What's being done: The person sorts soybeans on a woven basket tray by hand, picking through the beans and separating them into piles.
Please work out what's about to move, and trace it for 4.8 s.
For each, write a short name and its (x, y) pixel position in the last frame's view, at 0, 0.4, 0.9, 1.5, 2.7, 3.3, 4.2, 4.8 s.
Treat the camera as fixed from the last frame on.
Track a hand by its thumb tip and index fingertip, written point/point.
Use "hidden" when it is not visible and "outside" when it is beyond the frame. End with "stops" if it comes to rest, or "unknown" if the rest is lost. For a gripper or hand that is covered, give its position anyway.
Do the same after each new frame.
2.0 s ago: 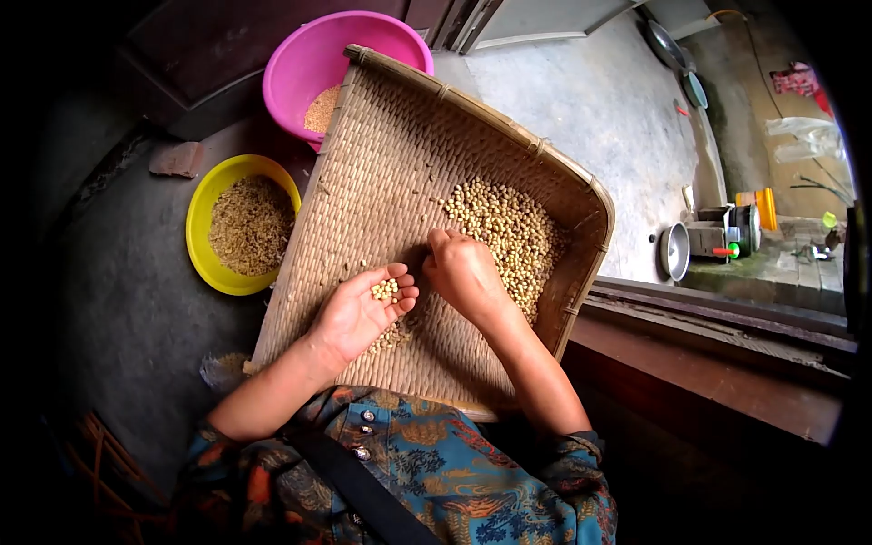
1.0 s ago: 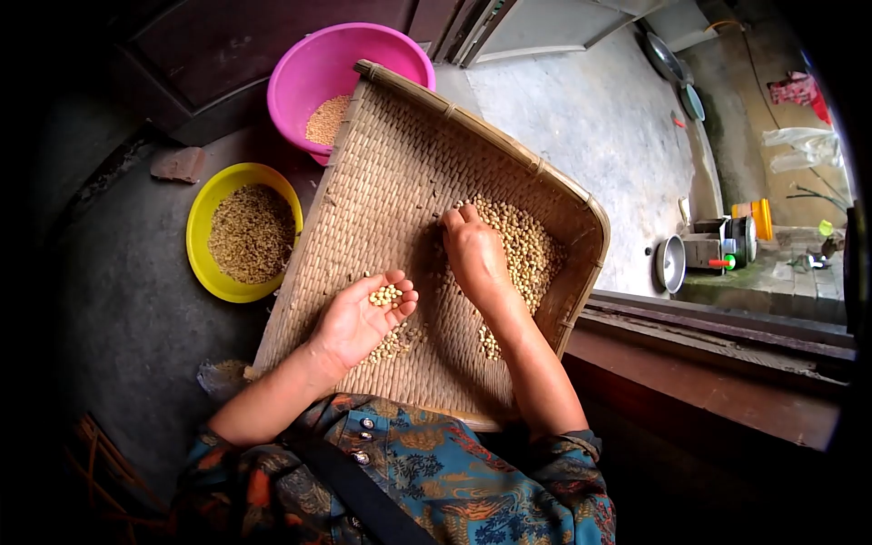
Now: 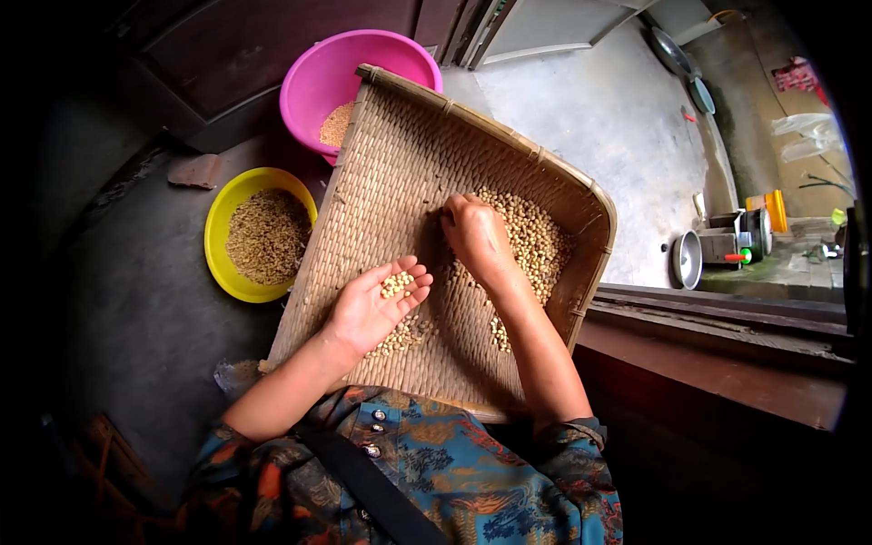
handful of soybeans: (396, 285) (394, 279) (391, 274) (395, 272) (414, 282) (388, 271) (304, 74) hidden
left hand: (389, 264)/(409, 261) (387, 260)/(408, 253) (376, 253)/(405, 246) (373, 247)/(412, 238) (392, 265)/(433, 258) (363, 248)/(405, 239) (292, 39)/(297, 51) (462, 245)/(466, 237)
right hand: (452, 220)/(456, 216) (452, 232)/(451, 218) (447, 211)/(451, 202) (452, 289)/(454, 274) (418, 310)/(412, 297) (424, 284)/(424, 261) (424, 379)/(428, 358) (439, 373)/(446, 366)

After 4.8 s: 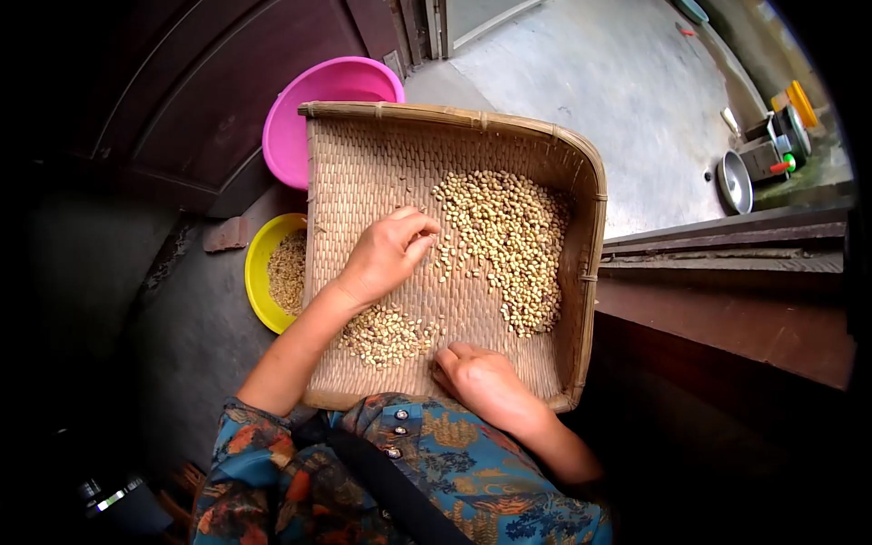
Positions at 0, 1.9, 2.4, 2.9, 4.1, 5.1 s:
left hand: (430, 239)/(433, 230) (447, 274)/(445, 268) (421, 247)/(419, 241) (261, 91)/(260, 77) (420, 361)/(441, 346) (432, 236)/(424, 188)

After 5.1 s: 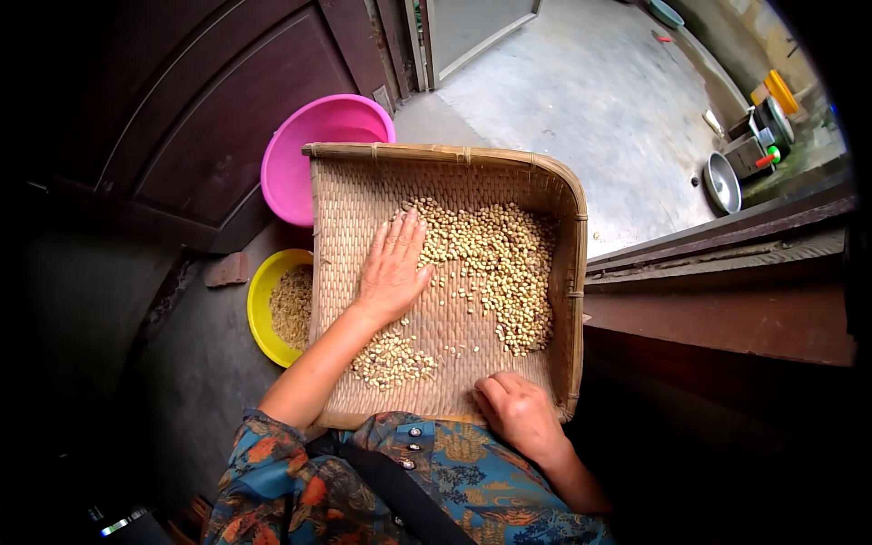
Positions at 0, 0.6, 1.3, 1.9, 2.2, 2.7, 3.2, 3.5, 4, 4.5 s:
left hand: (428, 265)/(418, 221) (385, 265)/(385, 226) (445, 309)/(449, 258) (375, 270)/(374, 254) (399, 266)/(395, 249) (394, 262)/(392, 259) (346, 216)/(346, 212) (331, 196)/(332, 183) (412, 263)/(410, 245) (401, 257)/(401, 250)

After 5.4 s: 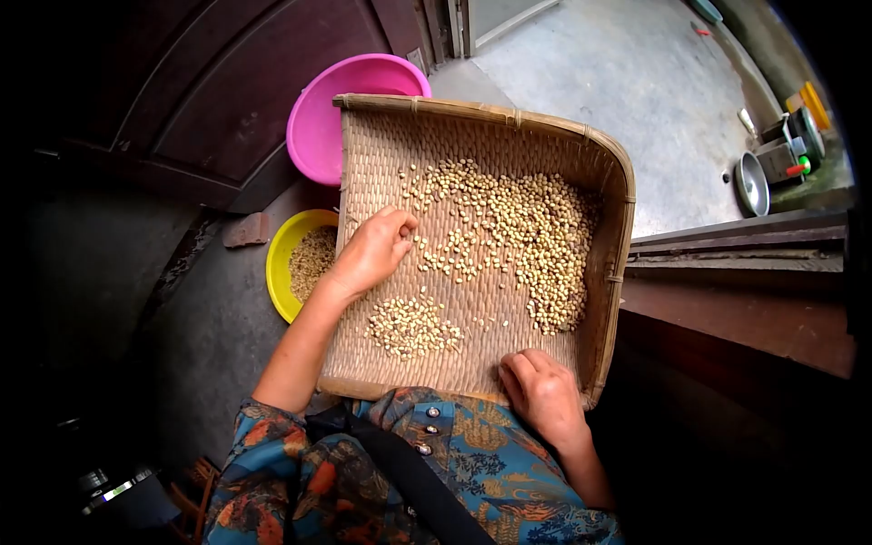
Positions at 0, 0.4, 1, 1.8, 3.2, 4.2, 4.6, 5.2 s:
woven basket tray: (478, 252) (479, 252) (477, 250) (456, 244) (467, 246) stops
left hand: (407, 242)/(412, 227) (411, 245)/(418, 230) (415, 249)/(418, 241) (324, 156)/(320, 129) (411, 272)/(409, 265) (349, 208)/(345, 202) (422, 270)/(425, 246) (428, 261)/(428, 232)
right hand: (505, 371)/(512, 366) (507, 371)/(513, 367) (504, 372)/(513, 370) (496, 372)/(502, 369) (451, 288)/(439, 270) (483, 306)/(493, 305) (488, 303)/(493, 297) (462, 259)/(465, 248)

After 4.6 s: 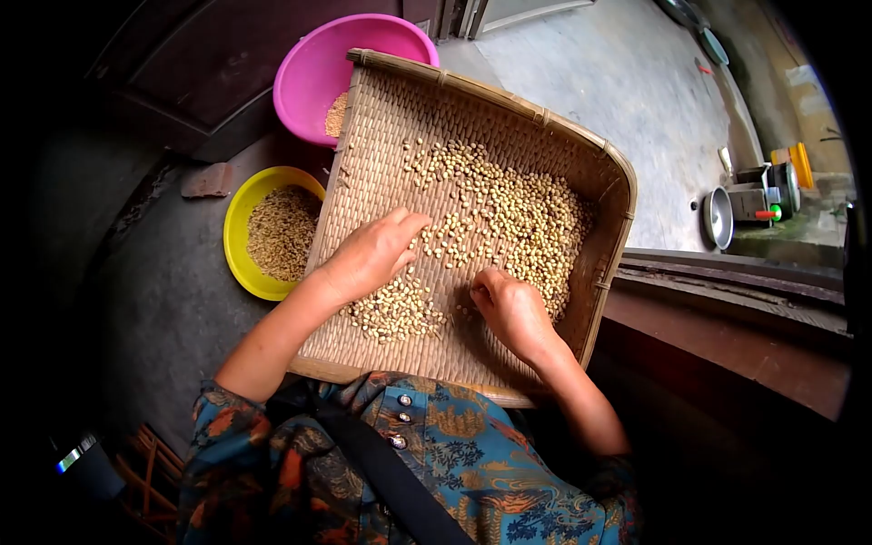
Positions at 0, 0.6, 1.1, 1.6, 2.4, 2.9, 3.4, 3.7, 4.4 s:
handful of soybeans: hidden hidden hidden hidden (422, 229) (432, 234) (300, 48) hidden hidden
left hand: (417, 251)/(424, 226) (424, 242)/(428, 212) (424, 235)/(427, 215) (422, 232)/(430, 218) (400, 196)/(440, 203) (386, 181)/(461, 191) (307, 45)/(279, 30) (419, 232)/(428, 212) (418, 229)/(421, 224)
right hand: (478, 293)/(483, 288) (460, 245)/(465, 235) (455, 236)/(463, 219) (446, 230)/(446, 223) (458, 240)/(439, 207) (488, 250)/(485, 235) (483, 276)/(483, 263) (495, 273)/(496, 266) (449, 252)/(446, 242)

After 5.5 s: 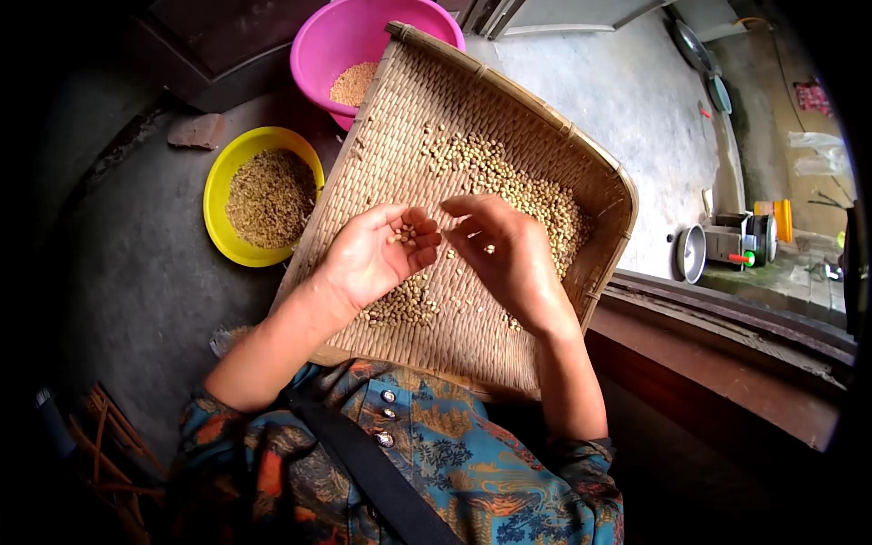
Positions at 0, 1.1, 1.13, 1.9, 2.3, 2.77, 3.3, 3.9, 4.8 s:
handful of soybeans: (403, 236) (368, 229) (367, 229) (353, 224) (364, 234) (336, 223) (370, 225) (421, 225) (421, 238)
left hand: (399, 203)/(419, 213) (360, 205)/(374, 211) (359, 205)/(373, 211) (344, 201)/(360, 207) (352, 204)/(372, 207) (325, 199)/(340, 201) (354, 198)/(372, 200) (415, 196)/(431, 203) (417, 210)/(430, 217)
right hand: (452, 238)/(449, 211) (430, 263)/(433, 258) (431, 263)/(434, 258) (443, 257)/(440, 254) (409, 244)/(416, 233) (403, 267)/(406, 265) (487, 268)/(487, 258) (470, 289)/(466, 272) (476, 257)/(479, 240)

